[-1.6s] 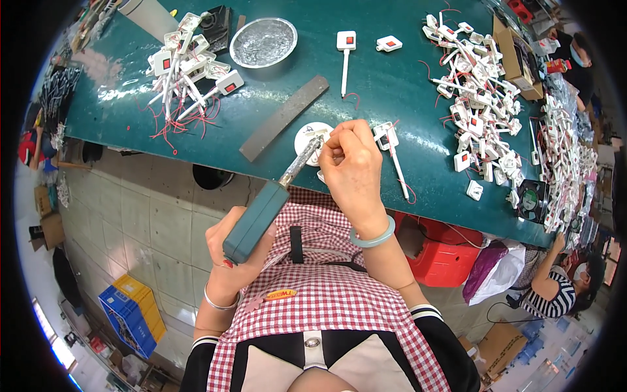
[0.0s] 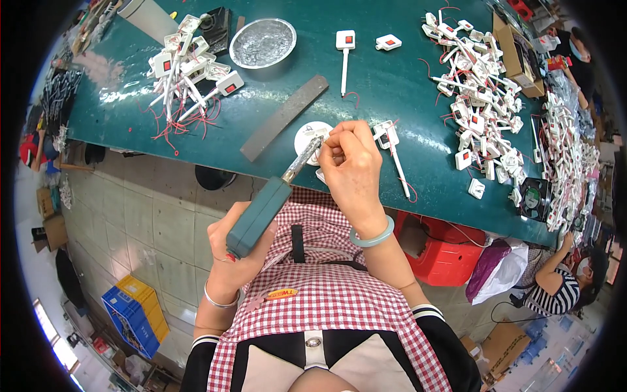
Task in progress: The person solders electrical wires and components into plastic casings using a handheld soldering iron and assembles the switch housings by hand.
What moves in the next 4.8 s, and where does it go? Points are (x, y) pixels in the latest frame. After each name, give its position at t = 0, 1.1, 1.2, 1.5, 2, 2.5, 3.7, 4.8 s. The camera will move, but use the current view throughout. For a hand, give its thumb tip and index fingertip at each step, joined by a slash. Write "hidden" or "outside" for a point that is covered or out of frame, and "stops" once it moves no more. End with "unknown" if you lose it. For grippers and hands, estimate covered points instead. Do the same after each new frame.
green soldering gun: (264, 211) (260, 213) (258, 214) (256, 214) (257, 212) (262, 209) (254, 209) (216, 106)
left hand: (272, 222)/(264, 211) (270, 224)/(262, 216) (270, 225)/(262, 217) (268, 225)/(260, 215) (269, 223)/(260, 211) (271, 221)/(263, 209) (267, 222)/(260, 214) (240, 122)/(230, 108)

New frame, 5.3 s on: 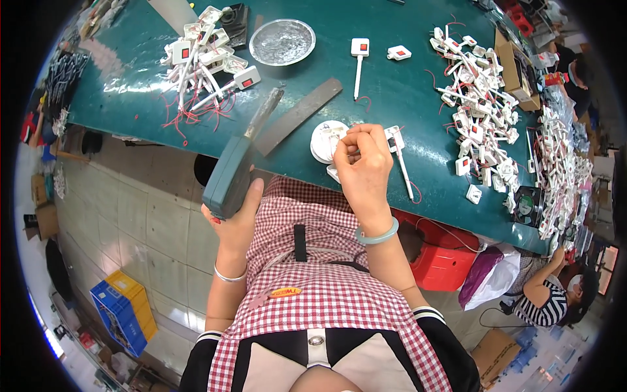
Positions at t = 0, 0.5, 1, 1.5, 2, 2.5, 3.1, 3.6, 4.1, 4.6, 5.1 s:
green soldering gun: (232, 169) (232, 176) (220, 182) (178, 203) (169, 209) (200, 176) (197, 166) (282, 141) (303, 119) (290, 110) (289, 107)
white switch housing with stem: (333, 150) (339, 158) (342, 147) (241, 20) (186, 43) stops
white switch housing with stem: hidden hidden hidden hidden hidden (477, 104) (465, 81) (359, 153) (344, 169) (347, 147) (344, 129)
left hand: (259, 182)/(244, 162) (259, 189)/(241, 167) (251, 192)/(235, 173) (204, 202)/(190, 192) (193, 209)/(176, 198) (225, 178)/(216, 163) (235, 182)/(223, 162) (315, 170)/(299, 142) (322, 160)/(314, 131) (323, 141)/(308, 119) (319, 131)/(305, 115)
right hand: (343, 143)/(345, 142) (344, 152)/(355, 139) (330, 154)/(354, 131) (237, 38)/(256, 5) (291, 40)/(293, 26) (475, 103)/(484, 103) (481, 76)/(473, 61) (370, 135)/(353, 123) (336, 171)/(336, 158) (342, 143)/(343, 137) (337, 123)/(340, 119)

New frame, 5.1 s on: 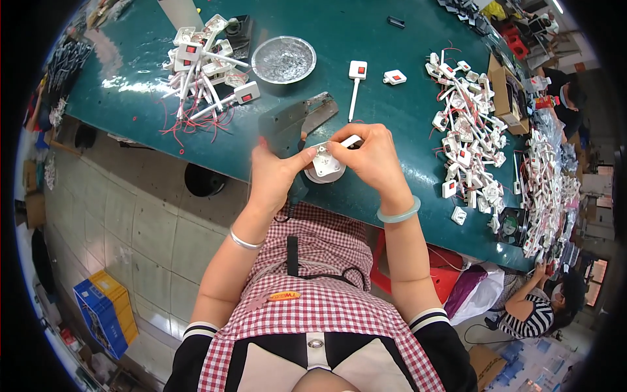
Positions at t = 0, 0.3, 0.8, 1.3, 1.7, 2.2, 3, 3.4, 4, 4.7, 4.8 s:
green soldering gun: (287, 125) (289, 126) (272, 125) (271, 133) (292, 135) (287, 138) (286, 138) (285, 138) (323, 206) (303, 152) (301, 148)
white switch housing with stem: (338, 150) (339, 149) (346, 148) (339, 153) (357, 149) (358, 157) (354, 156) (348, 154) (354, 169) (340, 159) (339, 158)
left hand: (314, 151)/(301, 134) (316, 152)/(303, 134) (301, 140)/(294, 132) (302, 151)/(292, 139) (318, 158)/(302, 142) (315, 161)/(298, 143) (315, 160)/(298, 144) (314, 158)/(297, 142) (337, 210)/(334, 196) (329, 177)/(324, 155) (327, 171)/(320, 149)
right hand: (332, 144)/(335, 141) (334, 145)/(337, 142) (342, 144)/(342, 142) (335, 149)/(338, 145) (348, 143)/(343, 133) (366, 143)/(353, 137) (365, 166)/(364, 158) (366, 183)/(372, 170) (367, 215)/(373, 206) (361, 218)/(367, 208) (364, 217)/(369, 211)

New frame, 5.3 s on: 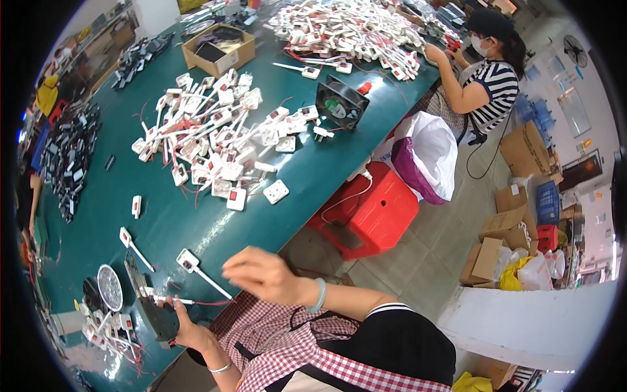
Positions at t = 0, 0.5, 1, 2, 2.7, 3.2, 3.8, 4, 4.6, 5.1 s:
green soldering gun: (155, 312) (149, 320) (152, 331) (179, 306) (183, 301) (178, 303) (192, 293) (197, 290) stops
white switch housing with stem: (162, 298) (159, 303) (160, 311) (158, 294) (161, 293) (158, 294) (163, 291) stops
thin black wire: hidden (393, 86) (359, 124) (213, 304) (217, 299) (225, 301) (230, 295) (227, 293) stops
left hand: (175, 303)/(157, 300) (168, 308)/(154, 306) (172, 318)/(159, 317) (194, 298)/(179, 295) (198, 296)/(185, 293) (194, 296)/(181, 293) (201, 295)/(184, 291) (202, 293)/(184, 290) (209, 294)/(185, 290) (201, 294)/(182, 289)
right hand: (238, 273)/(235, 268) (404, 107)/(410, 106) (418, 100)/(418, 102) (223, 305)/(217, 303) (223, 299)/(221, 299) (230, 301)/(225, 298) (237, 295)/(230, 293) stops

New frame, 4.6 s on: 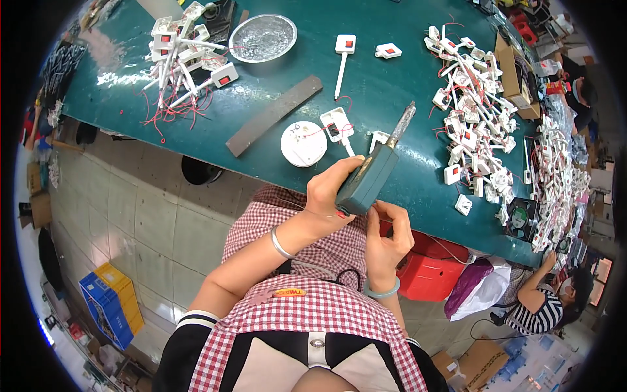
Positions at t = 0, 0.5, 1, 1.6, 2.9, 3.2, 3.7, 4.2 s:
green soldering gun: (370, 174) (368, 170) (373, 174) (377, 177) (332, 181) (266, 120) (305, 82) (312, 83)
white switch housing with stem: (337, 126) (332, 125) (338, 123) (340, 124) (324, 125) (327, 131) (324, 118) (318, 118)
left hand: (363, 186)/(360, 158) (360, 178)/(360, 154) (367, 192)/(362, 160) (367, 192)/(365, 161) (333, 184)/(331, 161) (284, 134)/(273, 122) (316, 111)/(305, 95) (316, 114)/(308, 95)
right hand: (373, 210)/(379, 205) (373, 214)/(379, 209) (374, 213)/(379, 209) (369, 208)/(377, 203) (371, 150)/(372, 145) (328, 123)/(331, 119) (331, 126)/(337, 121) (308, 137)/(312, 131)

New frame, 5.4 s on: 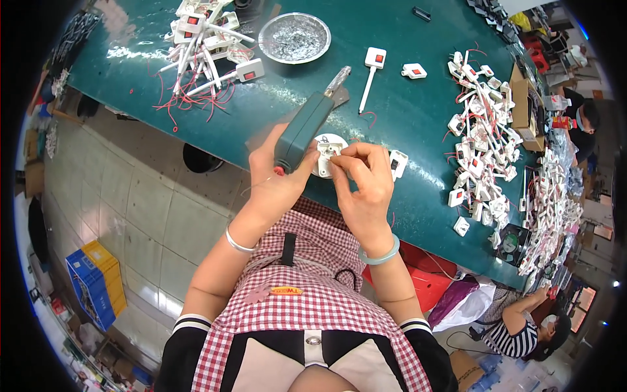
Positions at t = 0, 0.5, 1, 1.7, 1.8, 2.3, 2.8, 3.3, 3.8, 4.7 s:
green soldering gun: (305, 127) (313, 127) (265, 184) (257, 222) (258, 222) (262, 222) (260, 224) (263, 224) (261, 223) hidden
left hand: (315, 152)/(306, 132) (318, 147)/(310, 126) (283, 195)/(280, 183) (271, 235)/(265, 222) stops

